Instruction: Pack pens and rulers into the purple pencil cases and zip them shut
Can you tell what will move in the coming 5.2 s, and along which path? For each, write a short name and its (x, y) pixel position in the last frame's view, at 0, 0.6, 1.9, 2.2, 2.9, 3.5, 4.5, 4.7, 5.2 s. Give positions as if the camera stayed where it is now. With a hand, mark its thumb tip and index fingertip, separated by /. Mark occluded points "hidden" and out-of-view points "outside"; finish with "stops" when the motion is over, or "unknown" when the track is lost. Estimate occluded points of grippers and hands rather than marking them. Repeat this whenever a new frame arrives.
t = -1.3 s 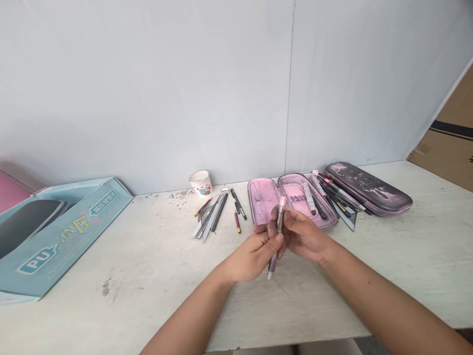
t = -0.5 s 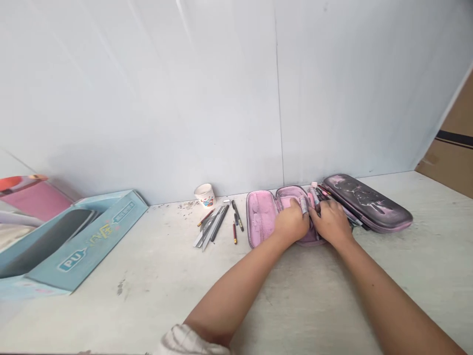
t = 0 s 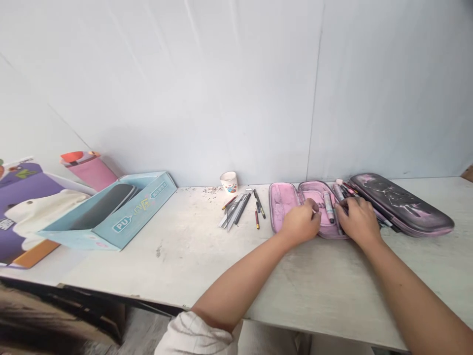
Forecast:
small black pen: (258, 205) (256, 214) (283, 205) (335, 208) hidden hidden hidden hidden hidden
red pencil with yellow end: (229, 202) (229, 202) (229, 202) (229, 202) (229, 202) (230, 203) (269, 212) (293, 216) (302, 212)
left hand: (317, 213)/(316, 210) (242, 215)/(246, 214) (279, 210)/(282, 200) (327, 213)/(327, 204) (306, 215)/(311, 210) (223, 207)/(223, 205) (262, 206)/(262, 218) (266, 200)/(264, 210) (251, 186)/(249, 185)
right hand: (336, 206)/(340, 205) (253, 209)/(258, 207) (287, 208)/(288, 206) (341, 210)/(344, 209) (329, 210)/(331, 209) (247, 214)/(250, 214) (276, 216)/(275, 220) (299, 218)/(299, 224) (311, 214)/(309, 215)

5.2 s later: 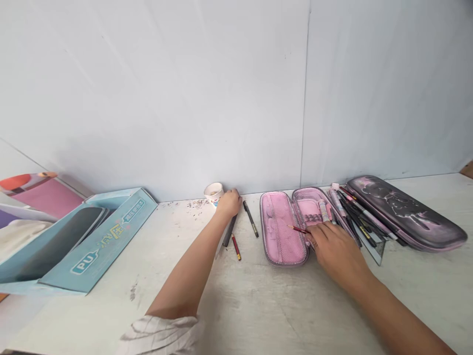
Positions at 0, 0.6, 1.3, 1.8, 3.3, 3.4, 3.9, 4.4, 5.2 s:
red pencil with yellow end: (301, 231) (284, 240) (267, 248) (271, 245) (269, 240) (264, 236) (264, 236) (265, 240) (268, 243)
small pencil sharpener: (244, 215) (258, 237) (251, 251) (257, 246) (254, 242) (250, 240) (249, 239) (252, 243) (253, 245)
left hand: (242, 198)/(240, 197) (260, 229)/(258, 234) (259, 258)/(262, 251) (264, 244)/(266, 246) (264, 246)/(264, 246) (258, 239)/(260, 243) (258, 242)/(260, 243) stops
right hand: (311, 236)/(308, 235) (293, 248)/(290, 243) (268, 254)/(277, 266) (281, 250)/(282, 254) (271, 244)/(278, 256) (272, 245)/(274, 249) (268, 244)/(272, 251) (264, 244)/(271, 253) (275, 246)/(274, 251)

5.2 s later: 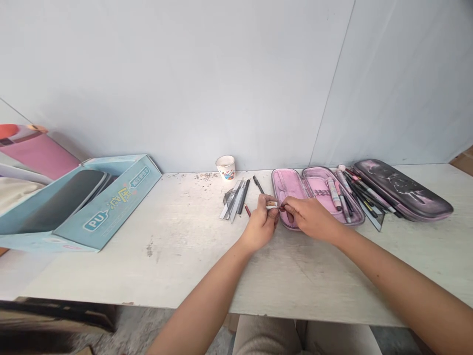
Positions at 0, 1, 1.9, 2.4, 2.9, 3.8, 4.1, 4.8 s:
red pencil with yellow end: (282, 207) (289, 206) (318, 207) (332, 207) stops
small pencil sharpener: (271, 206) (275, 206) (213, 196) (174, 183) (202, 179) (198, 173) (248, 163) (319, 165)
small paper cup: (225, 168) (225, 168) (225, 168) (223, 175) (215, 185) (220, 174) (220, 170) (220, 170)
left hand: (276, 206)/(275, 206) (285, 206)/(280, 207) (221, 197)/(220, 198) (182, 181)/(182, 183) (199, 183)/(200, 175) (201, 177)/(208, 172) (249, 167)/(257, 161) (316, 167)/(316, 164)
right hand: (290, 210)/(287, 214) (303, 209)/(292, 199) (280, 182)/(279, 182) (224, 176)/(226, 174) (217, 186)/(220, 185) (221, 174)/(222, 170) (254, 170)/(252, 165) (324, 168)/(322, 164)

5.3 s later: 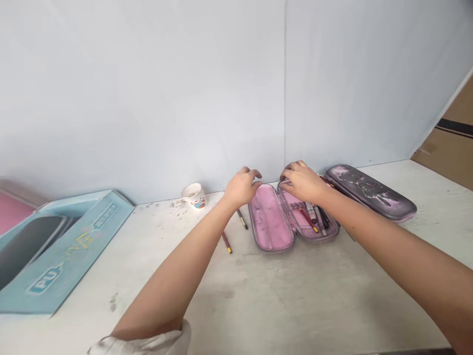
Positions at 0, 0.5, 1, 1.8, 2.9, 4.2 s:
short red pencil with yellow end: (226, 242) (225, 245) (244, 233) hidden (297, 232) hidden
black pen with yellow label: (242, 219) (242, 219) (242, 219) (242, 219) (233, 214) (276, 222)
left hand: (260, 183)/(261, 179) (211, 245)/(217, 243) (249, 234)/(252, 237) (306, 217)/(304, 211) (205, 248)/(215, 237) unknown
right hand: (282, 185)/(282, 181) (224, 256)/(230, 244) (252, 244)/(255, 238) (310, 218)/(315, 217) (243, 220)/(247, 215) (298, 227)/(291, 225)

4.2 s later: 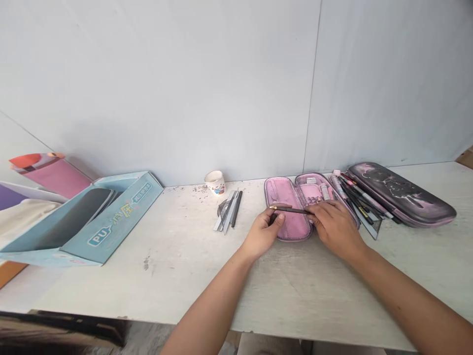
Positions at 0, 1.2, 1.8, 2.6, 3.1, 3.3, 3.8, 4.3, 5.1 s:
black pen with yellow label: (291, 210) (294, 219) (317, 192) (321, 207) stops
long black pen: (236, 209) (236, 209) (236, 209) (236, 209) (242, 205) (236, 207) (291, 198) (323, 198) (317, 206)
right hand: (313, 216)/(306, 214) (313, 223)/(305, 222) (331, 205)/(330, 206) (266, 216)/(267, 214) (239, 213)/(250, 210) (238, 220)/(245, 216) (301, 213)/(305, 210) (328, 206)/(330, 202) (269, 221)/(270, 218)

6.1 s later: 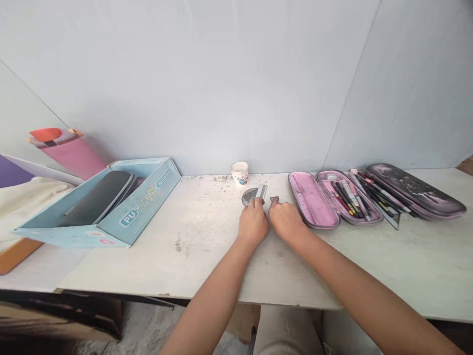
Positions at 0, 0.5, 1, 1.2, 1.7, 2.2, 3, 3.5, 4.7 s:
clear triangle set square: (273, 203) (313, 190) (313, 192) (310, 200) stops
clear straight ruler: (262, 192) (262, 192) (262, 192) (262, 192) (259, 199) (275, 189) (313, 192) (314, 198) (314, 198)
clear gray protractor: (249, 197) (249, 197) (249, 197) (249, 197) (249, 197) (249, 197) (249, 197) hidden (279, 192)
left hand: (262, 212)/(264, 204) (310, 204)/(311, 188) (315, 210)/(312, 197) (307, 209)/(304, 198) (262, 211)/(249, 208) (275, 212)/(277, 202) (325, 217)/(319, 206) (263, 195)/(253, 191) (273, 200)/(272, 199)
right hand: (279, 212)/(274, 202) (316, 192)/(318, 180) (315, 196)/(309, 191) (313, 198)/(309, 197) (273, 202)/(274, 200) (277, 196)/(275, 198) (317, 200)/(311, 200) (316, 198)/(309, 195) (277, 196)/(276, 189)

